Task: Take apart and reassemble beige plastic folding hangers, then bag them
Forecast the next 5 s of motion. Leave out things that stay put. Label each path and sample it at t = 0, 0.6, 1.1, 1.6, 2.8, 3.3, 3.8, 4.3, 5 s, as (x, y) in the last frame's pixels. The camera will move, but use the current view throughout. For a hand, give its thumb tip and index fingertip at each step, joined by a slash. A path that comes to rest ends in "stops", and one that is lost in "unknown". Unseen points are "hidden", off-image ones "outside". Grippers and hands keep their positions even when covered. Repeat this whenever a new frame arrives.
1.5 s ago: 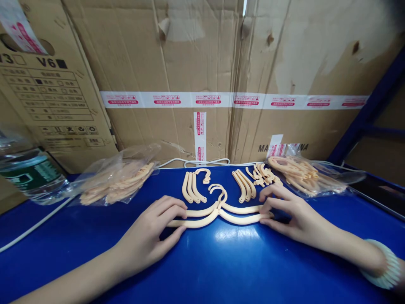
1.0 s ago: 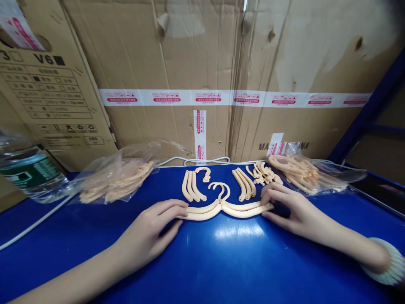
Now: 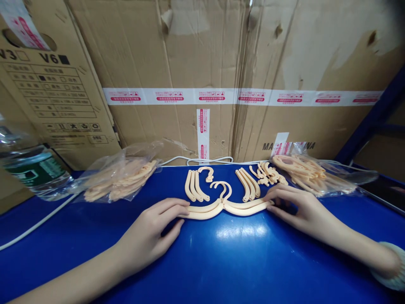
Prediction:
beige hanger arm: (188, 187) (188, 187) (188, 187) (176, 187) (183, 221) (178, 237) (178, 254) (181, 248) (188, 224)
beige hanger hook: hidden hidden hidden (206, 171) (228, 198) (236, 213) (231, 213) (233, 214) (228, 219)
left hand: (181, 219)/(191, 218) (169, 197)/(189, 193) (164, 198)/(190, 190) (173, 196)/(184, 196) (201, 230)/(194, 225) (201, 238)/(191, 250) (205, 250)/(194, 267) (209, 253)/(195, 265) (216, 251)/(204, 231)
right hand: (269, 205)/(264, 204) (269, 200)/(266, 201) (227, 177)/(223, 178) (208, 182)/(206, 181) (226, 225)/(225, 208) (222, 239)/(226, 243) (221, 244)/(226, 242) (218, 244)/(227, 242) (214, 245)/(210, 235)

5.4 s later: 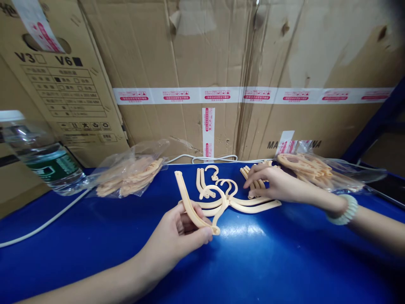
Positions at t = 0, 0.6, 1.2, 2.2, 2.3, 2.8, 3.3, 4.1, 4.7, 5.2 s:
beige hanger arm: (190, 209) (188, 207) (188, 206) (190, 218) (188, 218) (199, 219) (210, 228) (208, 216) stops
beige hanger arm: (250, 182) (242, 167) (245, 196) (245, 215) (253, 218) (261, 220) (259, 219) (256, 214) stops
beige hanger hook: (221, 201) (217, 199) (201, 210) (217, 212) (224, 209) (233, 191) (233, 189) (232, 188) (237, 189) (238, 189)
left hand: (216, 229)/(203, 218) (213, 226)/(202, 215) (217, 235)/(200, 218) (221, 243)/(203, 228) (220, 242)/(201, 228) (189, 198)/(180, 201) (196, 231)/(206, 240) (193, 229)/(203, 220) (189, 217)/(199, 210) (191, 217)/(197, 220)
right hand: (247, 192)/(244, 189) (262, 167)/(254, 164) (230, 225)/(228, 218) (219, 256)/(224, 240) (220, 255)/(230, 238) (276, 220)/(274, 218) (272, 217)/(274, 219) (271, 208)/(265, 202) (271, 206)/(267, 201) (273, 201)/(268, 193)

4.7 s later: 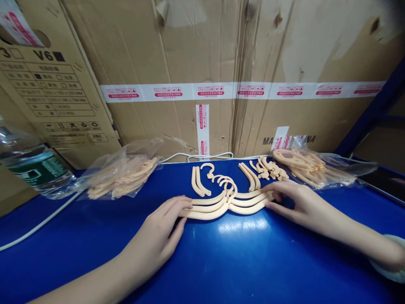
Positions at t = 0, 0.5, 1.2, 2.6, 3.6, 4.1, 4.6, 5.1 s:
beige hanger arm: (202, 216) (204, 217) (211, 222) stops
beige hanger arm: (194, 182) (194, 182) (194, 182) (195, 184) (202, 202) (198, 218) (188, 237) (191, 255)
beige hanger arm: (251, 209) (252, 209) (257, 215) stops
beige hanger hook: hidden hidden hidden hidden (230, 177) (249, 189) (243, 208) (245, 215)
left hand: (184, 217)/(193, 210) (186, 216)/(191, 219) (177, 214)/(185, 222) (188, 189)/(200, 192) (199, 215)/(209, 223) (216, 236)/(202, 211) (214, 243)/(201, 247) (219, 255)/(205, 271)
right hand: (266, 202)/(262, 197) (268, 197)/(263, 190) (278, 184)/(276, 185) (229, 175)/(224, 176) (244, 182)/(243, 182) (241, 216)/(242, 202) (234, 233)/(230, 232) (229, 251)/(239, 243)

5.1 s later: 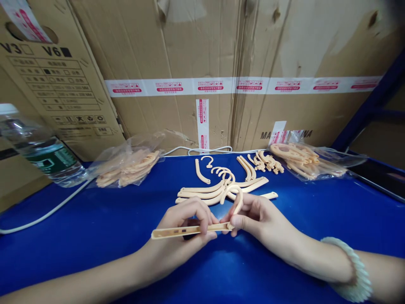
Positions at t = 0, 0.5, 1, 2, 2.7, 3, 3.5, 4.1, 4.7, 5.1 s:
beige hanger arm: (191, 231) (204, 208) (198, 204) (193, 199) (193, 201) (192, 205) (191, 203) (192, 205) (192, 205) (173, 190)
beige hanger arm: (247, 169) (247, 169) (246, 168) (236, 161) (238, 197) (240, 198) (244, 202) (247, 206) (240, 204) (238, 197)
beige hanger hook: (238, 198) (230, 206) (222, 200) (215, 193) (206, 206) (206, 211) (210, 208) (235, 202) (218, 202) (202, 173)
left hand: (214, 230)/(202, 240) (219, 222)/(212, 208) (223, 228)/(208, 212) (221, 227)/(207, 207) (221, 232)/(207, 216) (223, 233)/(210, 221) (222, 231)/(209, 219) (221, 231)/(204, 217) (220, 234)/(207, 220) (197, 196)/(186, 196)
right hand: (223, 225)/(233, 220) (218, 236)/(228, 233) (242, 177)/(238, 178) (253, 161)/(242, 162) (223, 232)/(221, 221) (221, 234)/(222, 224) (224, 237)/(222, 223) (220, 244)/(221, 231) (219, 245)/(221, 230) (253, 200)/(253, 194)

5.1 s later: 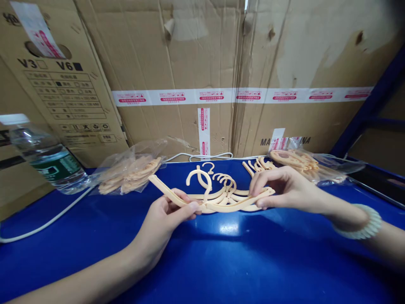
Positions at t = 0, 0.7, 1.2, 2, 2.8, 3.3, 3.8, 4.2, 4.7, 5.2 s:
beige hanger arm: (176, 198) (216, 223) (209, 208) (208, 208) (216, 208) stops
beige hanger arm: (201, 180) (201, 180) (201, 180) (201, 180) (201, 180) (201, 180) (201, 182) (202, 183) (203, 186) (209, 215)
beige hanger arm: (240, 205) (250, 222) (248, 205) (249, 206) (253, 206) stops
beige hanger hook: (204, 180) (225, 192) (227, 180) stops
beige hanger hook: (210, 165) (210, 165) (210, 165) (210, 165) (210, 165) (210, 165) (208, 166) (206, 166) (225, 165) (242, 188)
left hand: (200, 204)/(188, 204) (210, 246)/(224, 243) (209, 242)/(219, 222) (208, 235)/(213, 240) (202, 221)/(203, 232) (193, 190)/(198, 193) (198, 182)/(206, 183) (200, 183)/(205, 185) (196, 184)/(204, 188) (214, 219)/(205, 188)
right hand: (255, 208)/(255, 201) (267, 225)/(274, 222) (265, 202)/(269, 201) (273, 211)/(277, 209) (271, 215)/(277, 213) (243, 179)/(245, 182) (208, 173)/(208, 171) (200, 171)/(200, 167) (234, 160)/(233, 163) (240, 209)/(240, 211)

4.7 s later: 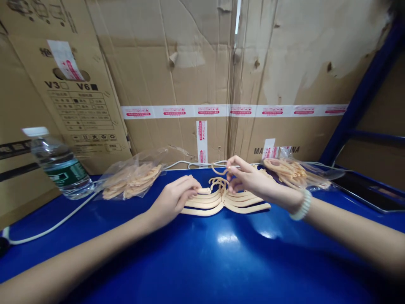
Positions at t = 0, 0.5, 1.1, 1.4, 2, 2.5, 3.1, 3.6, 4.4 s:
beige hanger arm: (200, 191) (205, 215) (198, 215) (200, 224) (204, 217) (196, 211) (195, 209) (195, 209) (201, 210)
beige hanger arm: (241, 178) (241, 178) (241, 178) (241, 178) (241, 178) (241, 178) (244, 172) (220, 188) (231, 203)
beige hanger hook: (220, 171) (232, 191) (232, 196) (232, 198) (234, 207) (219, 204) (217, 202) (212, 205) (213, 212)
left hand: (194, 189)/(201, 193) (209, 220)/(202, 192) (211, 221)/(203, 220) (212, 229)/(207, 228) (212, 220)/(207, 210) (218, 230)/(207, 212) (218, 227)/(207, 210) (218, 230)/(207, 210) (220, 238)/(212, 222)
right hand: (228, 167)/(227, 170) (231, 209)/(232, 212) (229, 212)/(227, 216) (228, 215)/(231, 219) (225, 225)/(233, 228) (242, 188)/(240, 187) (247, 173)/(244, 174) (235, 196)/(232, 197) (226, 228)/(224, 226)

